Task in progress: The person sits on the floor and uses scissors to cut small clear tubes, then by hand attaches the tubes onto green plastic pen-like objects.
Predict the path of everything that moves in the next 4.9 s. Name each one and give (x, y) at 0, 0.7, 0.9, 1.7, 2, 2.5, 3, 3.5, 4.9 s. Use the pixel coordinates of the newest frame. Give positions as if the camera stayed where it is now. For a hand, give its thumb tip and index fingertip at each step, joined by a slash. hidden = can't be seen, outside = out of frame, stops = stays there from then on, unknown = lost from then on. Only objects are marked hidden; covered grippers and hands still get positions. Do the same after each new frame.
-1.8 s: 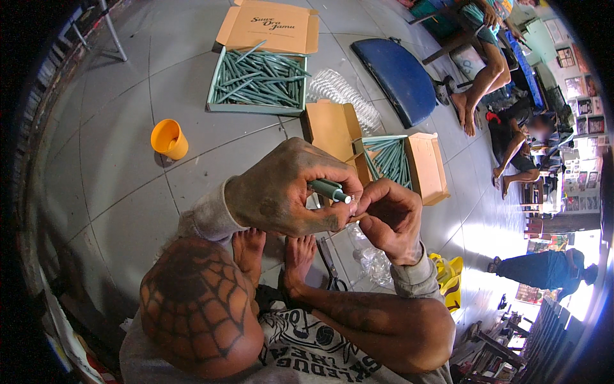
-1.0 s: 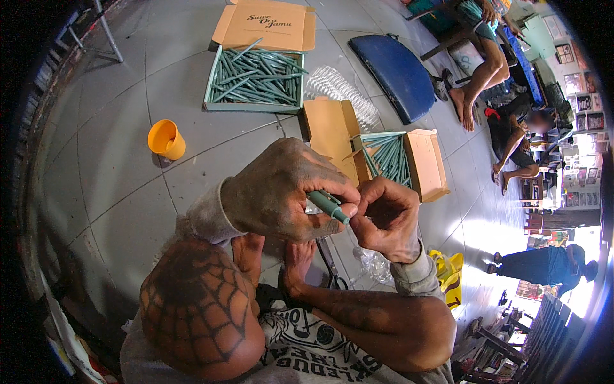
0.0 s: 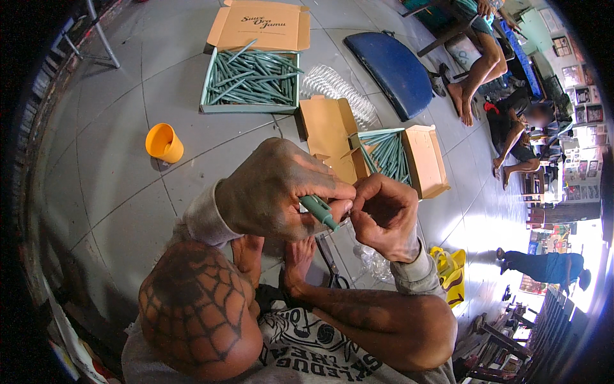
green plastic pen: (317, 209) (311, 199) (312, 201) (293, 211) (302, 216) (307, 227) (304, 219) (306, 230) (297, 185)
small clear plastic strip with white print: hidden (344, 208) (348, 204) (362, 165) (363, 168) (365, 174) (366, 176) (368, 177) hidden
left hand: (321, 218)/(331, 211) (340, 201)/(340, 194) (340, 199)/(344, 189) (342, 172)/(350, 163) (347, 172)/(354, 169) (349, 181)/(359, 176) (347, 178)/(360, 170) (347, 183)/(361, 176) (359, 192)/(367, 164)
right hand: (352, 216)/(354, 209) (359, 213)/(354, 205) (359, 209)/(355, 202) (369, 179)/(390, 167) (371, 177)/(391, 166) (368, 181)/(381, 172) (370, 184)/(387, 175) (370, 179)/(383, 172) (375, 191)/(389, 184)

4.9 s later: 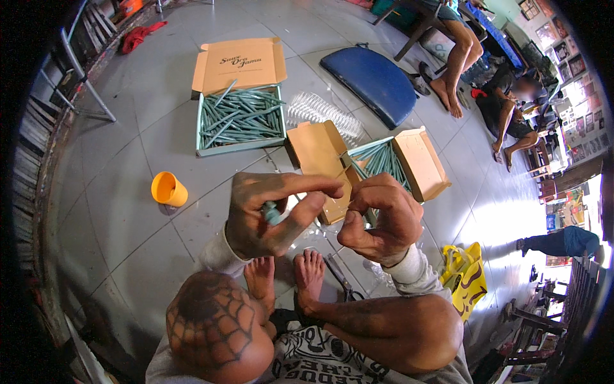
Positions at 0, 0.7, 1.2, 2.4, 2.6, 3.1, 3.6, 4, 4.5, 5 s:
green plastic pen: (272, 214) (274, 204) (272, 200) (255, 188) (260, 191) (269, 198) (281, 179) (255, 207) stops
small clear plastic strip with white print: hidden (349, 211) (348, 216) (327, 154) (334, 159) (345, 168) (371, 195) (311, 238) (285, 262) (267, 263)
left hand: (325, 212)/(332, 184) (322, 212)/(327, 202) (309, 207)/(308, 201) (315, 165)/(310, 161) (318, 167)/(316, 161) (326, 179)/(329, 171) (263, 132)/(293, 140) (228, 152)/(255, 164) (230, 146)/(244, 177) (231, 144)/(258, 174)
right hand: (347, 207)/(355, 198) (354, 206)/(364, 199) (355, 208)/(362, 203) (349, 175)/(347, 160) (347, 172)/(341, 164) (356, 177)/(356, 170) (378, 185)/(378, 185) (317, 238)/(323, 230) (295, 259)/(293, 252) (280, 259)/(276, 251)

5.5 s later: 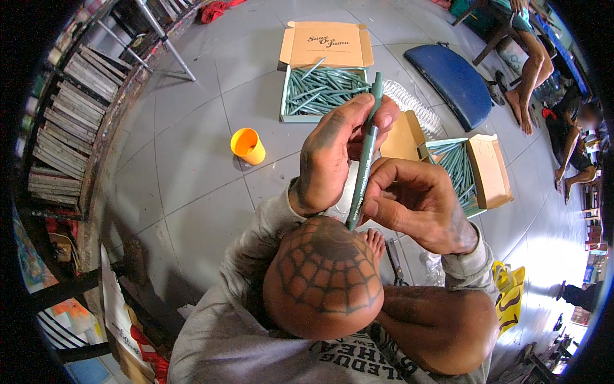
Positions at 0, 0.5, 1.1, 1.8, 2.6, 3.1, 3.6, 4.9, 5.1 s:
green plastic pen: (366, 152) (369, 152) (370, 152) (359, 113) (386, 73) (454, 150) (452, 143) (458, 108) (461, 109)
small clear plastic strip with white print: (358, 207) (359, 208) (361, 208) (440, 134) (466, 172) (475, 187) (470, 176) (485, 133) (488, 135)
black-handled scissors: (395, 267) (395, 267) (395, 267) (395, 267) (395, 267) (395, 267) (384, 281) (443, 183) (442, 183)
left hand: (363, 94)/(373, 126) (364, 93)/(383, 129) (372, 93)/(379, 128) (418, 139)/(401, 111) (456, 126)/(427, 71) (481, 193)/(468, 146) (474, 181)/(463, 137) (496, 142)/(477, 98) (500, 143)/(481, 101)
right hand: (370, 204)/(367, 199) (371, 208)/(370, 202) (373, 208)/(372, 201) (454, 142)/(448, 136) (438, 196)/(431, 193) (371, 269)/(386, 258) (378, 306)/(385, 300) (422, 246)/(424, 208) (420, 248)/(423, 211)

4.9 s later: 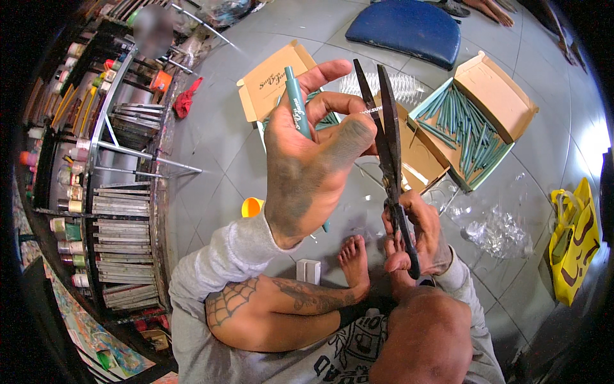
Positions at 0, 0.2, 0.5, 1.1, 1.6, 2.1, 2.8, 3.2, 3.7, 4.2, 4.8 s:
green plastic pen: (302, 125) (304, 123) (306, 121) (307, 121) (306, 121) (305, 122) (284, 144) (283, 164) (261, 172) (263, 170) (255, 179)
small clear plastic strip with white print: (371, 110) (374, 110) (376, 109) (374, 109) (375, 108) (374, 108) (358, 118) (377, 145) (374, 141) (402, 188) (291, 238)
black-handled scissors: (391, 182) (392, 181) (394, 181) (395, 181) (396, 181) (397, 181) (433, 249) (442, 253) hidden hidden hidden
left hand: (379, 117)/(343, 72) (383, 116)/(348, 71) (387, 116)/(352, 72) (387, 111)/(353, 72) (386, 109)/(354, 72) (381, 110)/(355, 72) (360, 137)/(319, 71) (369, 173)/(330, 61) (361, 160)/(306, 58) (227, 101)/(282, 113) (219, 96)/(251, 118)
right hand: (384, 268)/(396, 213) (383, 270)/(398, 215) (384, 270)/(400, 221) (384, 268)/(401, 216) (381, 267)/(402, 217) (378, 268)/(403, 219) (432, 273)/(445, 266) (445, 231)/(449, 217) (408, 173)/(387, 134) (404, 190)/(403, 178) (304, 241)/(301, 233)

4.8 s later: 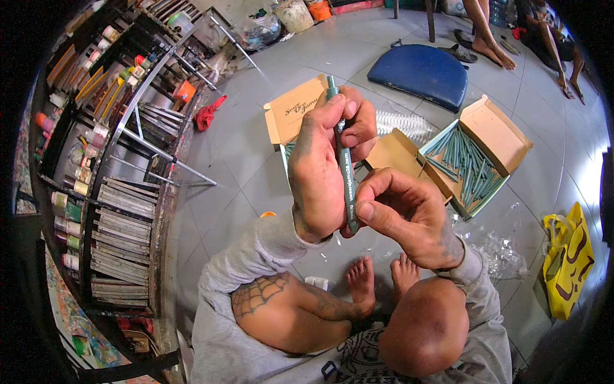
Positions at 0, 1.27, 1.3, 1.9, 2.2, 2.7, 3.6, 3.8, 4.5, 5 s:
green plastic pen: (343, 156) (346, 156) (345, 156) (346, 155) (346, 154) (354, 149) (357, 148) (355, 146) (361, 144) (363, 148)
small clear plastic strip with white print: (352, 209) (357, 207) (356, 207) (358, 207) (360, 206) (371, 201) (371, 199) (367, 196) (371, 189) (369, 189)
left hand: (334, 97)/(348, 117) (329, 94)/(347, 114) (329, 94)/(347, 114) (328, 93)/(346, 113) (327, 93)/(346, 114) (329, 90)/(348, 113) (348, 90)/(358, 115) (339, 87)/(350, 112) (351, 94)/(356, 116) (354, 103)/(361, 121)
right hand: (364, 209)/(358, 208) (366, 206)/(364, 205) (365, 206)/(365, 205) (368, 200)/(365, 203) (369, 201)/(368, 203) (374, 198)/(373, 180) (392, 184)/(372, 182) (383, 196)/(370, 182) (375, 201)/(375, 186) (368, 204)/(374, 190)

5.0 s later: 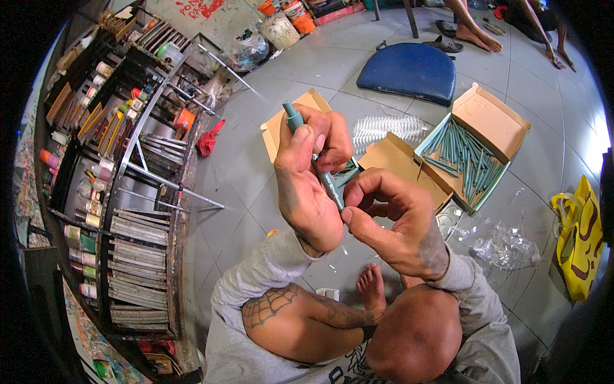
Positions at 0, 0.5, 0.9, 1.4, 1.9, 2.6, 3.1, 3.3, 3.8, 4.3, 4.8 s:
green plastic pen: (320, 170) (304, 164) (311, 168) (308, 164) (306, 162) (303, 164) (310, 151) (350, 179) (383, 164) (350, 206) (361, 222)
left hand: (303, 130)/(319, 143) (271, 125)/(293, 137) (282, 131)/(305, 136) (275, 122)/(296, 134) (276, 114)/(295, 131) (269, 114)/(286, 129) (266, 120)/(272, 103) (308, 134)/(298, 96) (364, 169)/(386, 186) (347, 185)/(355, 202) (361, 207)/(371, 219)
right hand: (346, 218)/(352, 203) (347, 216)/(349, 194) (350, 216)/(350, 198) (346, 220)/(351, 212) (354, 224)/(352, 215) (357, 238)/(372, 224) (357, 208)/(359, 188) (404, 176)/(400, 159) (414, 152)/(410, 118) (448, 268)/(448, 265) (451, 275)/(455, 268)

